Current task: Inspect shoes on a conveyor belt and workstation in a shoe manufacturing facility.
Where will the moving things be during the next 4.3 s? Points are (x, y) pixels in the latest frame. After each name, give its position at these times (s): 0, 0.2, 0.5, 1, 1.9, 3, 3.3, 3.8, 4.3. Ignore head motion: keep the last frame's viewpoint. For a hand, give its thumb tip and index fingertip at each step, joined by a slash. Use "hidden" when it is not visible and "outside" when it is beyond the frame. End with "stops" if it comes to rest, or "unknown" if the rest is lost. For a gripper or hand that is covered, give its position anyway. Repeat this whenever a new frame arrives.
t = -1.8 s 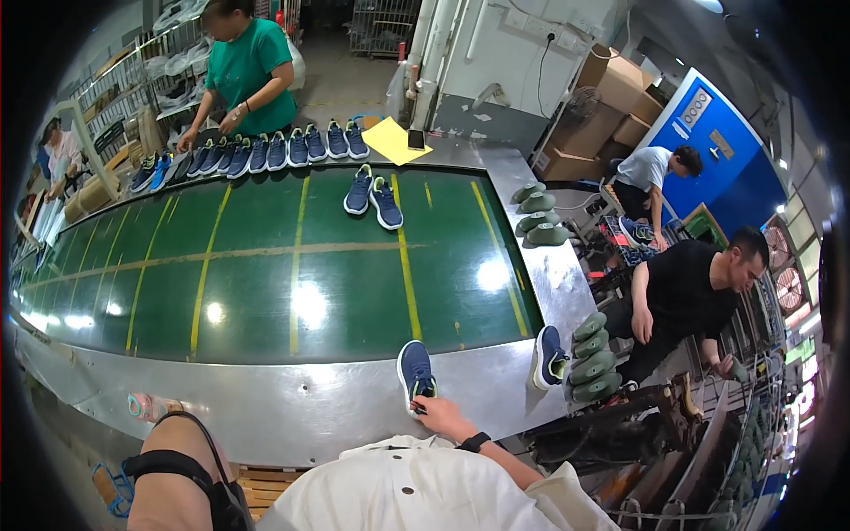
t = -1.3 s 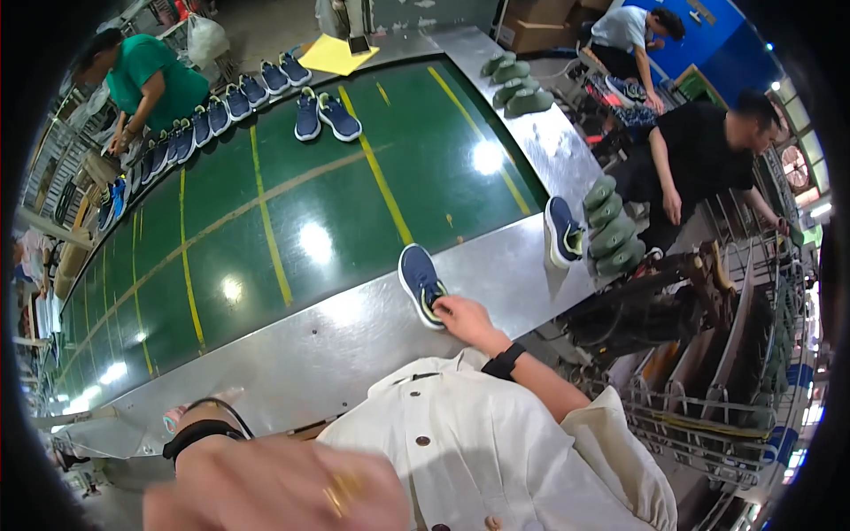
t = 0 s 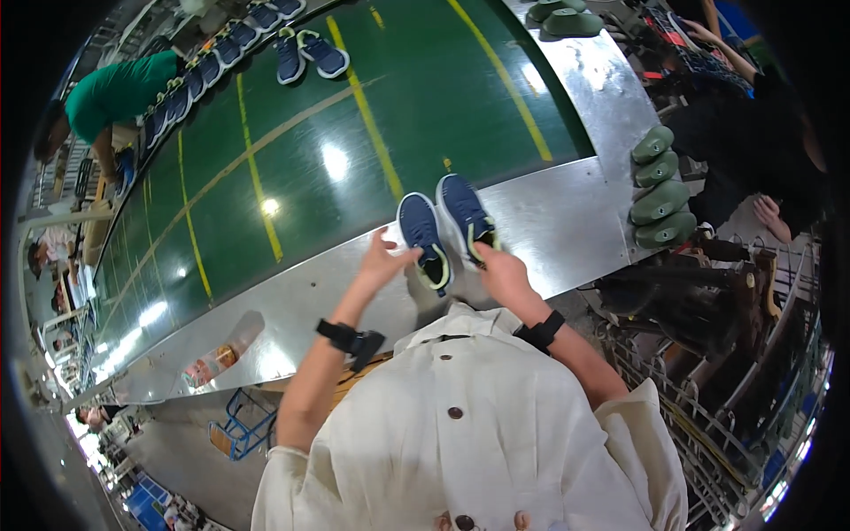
navy sneaker with white sole: (422, 239) (412, 246) (407, 249) (413, 242) (317, 236) (323, 261) (315, 253) (328, 298) (328, 298)
navy sneaker with white sole: (466, 216) (439, 229) (431, 243) (441, 231) (426, 213) (402, 258) (393, 244) (373, 248) (375, 247)
left hand: (416, 253)/(385, 232) (434, 260)/(396, 237) (435, 275)/(392, 244) (434, 266)/(393, 243) (337, 238)/(353, 228) (345, 227)/(353, 210) (336, 258)/(317, 220) (361, 271)/(322, 235) (368, 226)/(380, 205)
right hand: (487, 266)/(477, 247) (458, 276)/(456, 264) (488, 252)/(492, 239) (476, 253)/(483, 230) (499, 229)/(487, 221) (458, 292)/(439, 259) (457, 272)/(455, 224) (438, 271)/(450, 215) (432, 269)/(438, 225)

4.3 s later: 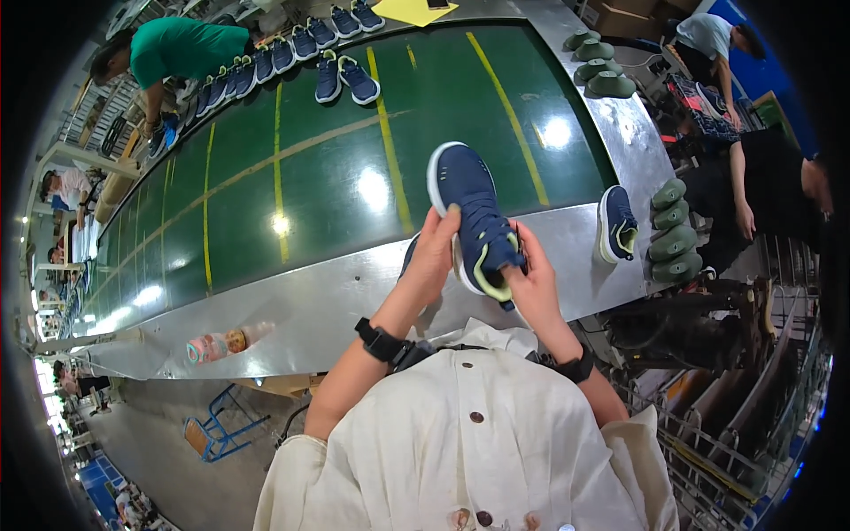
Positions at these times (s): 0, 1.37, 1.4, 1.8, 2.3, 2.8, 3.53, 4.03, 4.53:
navy sneaker with white sole: (412, 255) (434, 105) (431, 95) (383, 59) (358, 72) stops
navy sneaker with white sole: (473, 222) (464, 130) (462, 119) (416, 56) (403, 71) stops
navy sneaker with white sole: (616, 223) (616, 223) (616, 223) (616, 223) hidden hidden (506, 244) stops
navy sneaker with white sole: hidden hidden hidden hidden hidden hidden (667, 210) (667, 210) (636, 217)
left hand: (454, 211)/(455, 202) (413, 114)/(434, 123) (412, 103)/(431, 113) (399, 54)/(409, 63) (433, 214)/(439, 237) (439, 295)/(437, 306) (439, 371)/(446, 369) (433, 383)/(441, 378) (434, 357)/(445, 348)
right hand: (503, 261)/(513, 223) (595, 246)/(597, 244) (592, 251)/(595, 249) (577, 270)/(579, 271) (622, 243)/(624, 240) (603, 241)/(605, 232) (510, 284)/(510, 282) (610, 247)/(610, 245) (608, 252)/(609, 250)

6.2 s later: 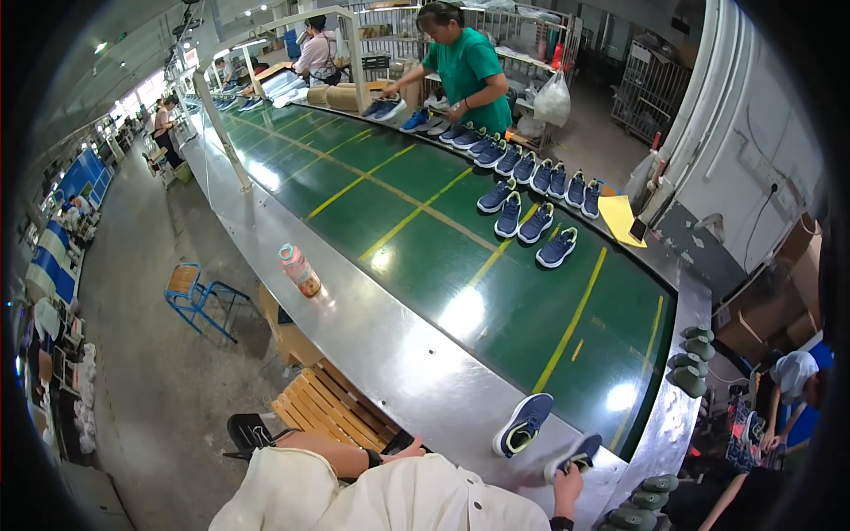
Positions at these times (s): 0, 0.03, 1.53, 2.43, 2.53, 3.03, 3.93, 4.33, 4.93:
navy sneaker with white sole: (574, 458) (565, 451) (536, 420) stops
white tissue: hidden hidden (473, 287) (546, 339) (548, 344) (551, 364) (543, 305) hidden hidden
black thread snips: hidden hidden hidden (604, 354) (611, 356) (615, 351) (580, 347) (583, 387) (586, 424)
left hand: (426, 456)/(430, 444) (423, 457)/(427, 445) (476, 280)/(489, 271) (513, 314)/(525, 304) (514, 325)/(528, 313) (512, 380)/(530, 377) (539, 331)/(545, 291) (557, 517)/(589, 497) (600, 448)/(613, 435)
right hand: (562, 474)/(572, 470) (552, 470)/(562, 464) (531, 450)/(532, 452) (579, 354)/(581, 346) (585, 354)/(586, 346) (602, 351)/(599, 334) (566, 353)/(562, 344) (564, 384)/(566, 377) (568, 421)/(571, 416)

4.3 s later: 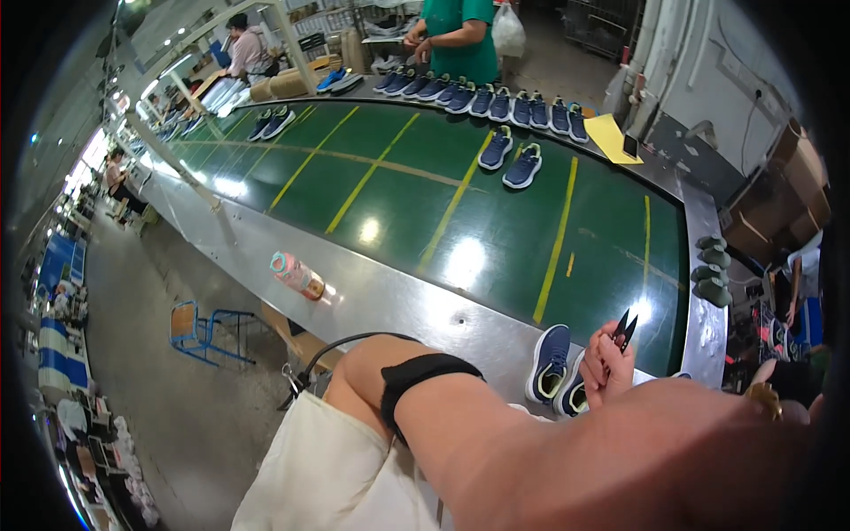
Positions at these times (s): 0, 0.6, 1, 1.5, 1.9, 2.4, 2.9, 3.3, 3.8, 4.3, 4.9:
black thread snips: (623, 332) (629, 363) (627, 349) (626, 354) (626, 357) (614, 350) (617, 361) (612, 349) (612, 352) (608, 349) (588, 346)
left hand: (656, 526)/(684, 507) (673, 422)/(683, 409) (708, 364)/(723, 342) (663, 411)/(681, 392) (652, 474)/(671, 461) (624, 400)/(611, 353) (402, 526)/(372, 513) outside (358, 463)/(350, 456) (437, 315)/(439, 251) (431, 431)/(432, 428)
right hand: (603, 333)/(603, 324) (611, 364)/(612, 358) (610, 352)/(611, 345) (610, 358)/(611, 351) (606, 357)/(608, 351) (597, 353)/(599, 348) (601, 363)/(603, 359) (595, 352)/(597, 346) (596, 356)/(597, 352) (592, 354)/(594, 350) (577, 347)/(575, 348)

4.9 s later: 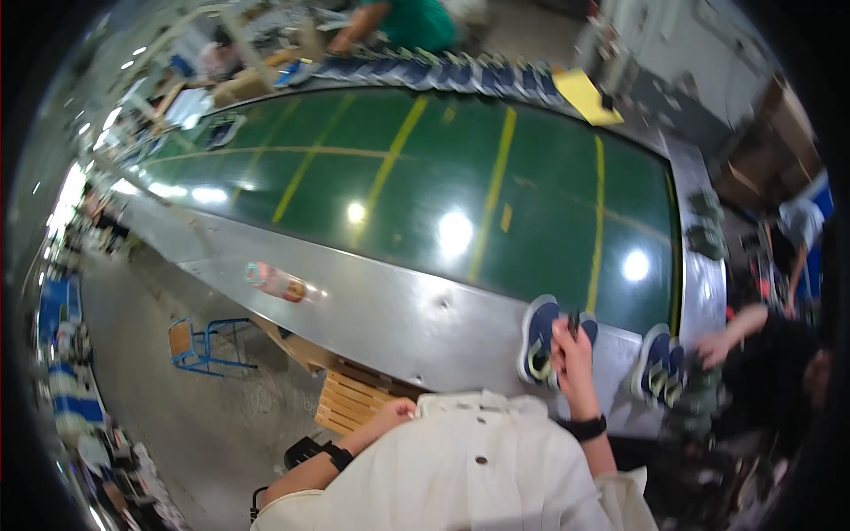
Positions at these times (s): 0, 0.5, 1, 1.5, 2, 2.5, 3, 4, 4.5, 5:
navy sneaker with white sole: (537, 339) (537, 339) (537, 339) (537, 339) (537, 339) (537, 339) (537, 339) (550, 344) (599, 289) (639, 184)
navy sneaker with white sole: (584, 332) (584, 332) (584, 332) (584, 332) (584, 332) (584, 332) (584, 332) (585, 346) (619, 288) (660, 172)
black thread snips: (574, 327) (584, 385) (593, 371) (571, 349) hidden hidden hidden (554, 379) (588, 353) (621, 324)
left hand: (416, 422)/(417, 419) (417, 419)/(419, 410) (434, 412)/(431, 400) (441, 427)/(441, 415) (445, 405)/(447, 395) (456, 395)/(454, 389) (464, 386)/(469, 379) (519, 367)/(533, 339) (509, 327)/(516, 313) (492, 348)/(503, 335)
right hand: (561, 329)/(559, 330) (578, 382)/(581, 381) (584, 371)/(593, 364) (564, 351)/(569, 343) (561, 380)/(562, 367) (558, 373)/(567, 354) (580, 369)/(584, 350) (544, 384)/(555, 366) (611, 290)/(613, 293) (665, 173)/(663, 175)

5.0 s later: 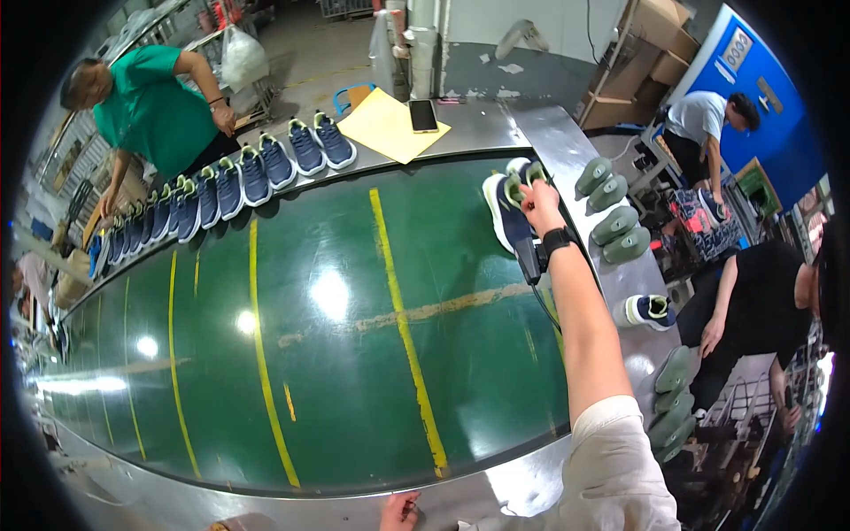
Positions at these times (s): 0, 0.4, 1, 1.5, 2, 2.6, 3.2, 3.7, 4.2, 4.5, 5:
navy sneaker with white sole: (506, 212) (477, 198) stops
navy sneaker with white sole: (529, 179) (501, 174) stops
navy sneaker with white sole: (605, 427) (605, 427) (582, 436) (421, 524) outside outside outside outside stops
navy sneaker with white sole: (634, 430) (634, 430) (610, 432) (472, 530) (472, 530) (472, 530) (466, 492) outside outside outside outside
black thread snips: (548, 439) (567, 396) hidden hidden outside (503, 520) outside outside outside outside outside
left hand: (416, 510)/(419, 494) (405, 491)/(409, 481) (439, 487)/(434, 471) (405, 503)/(422, 488) outside (371, 506)/(378, 491) (371, 508)/(345, 499) outside/(424, 507) outside outside (411, 522)/(448, 516)
right hand: (537, 180)/(535, 184) (562, 395)/(555, 393) (572, 464)/(583, 456) outside/(484, 526) outside (486, 529)/(503, 520) (482, 524)/(483, 510) outside outside outside outside

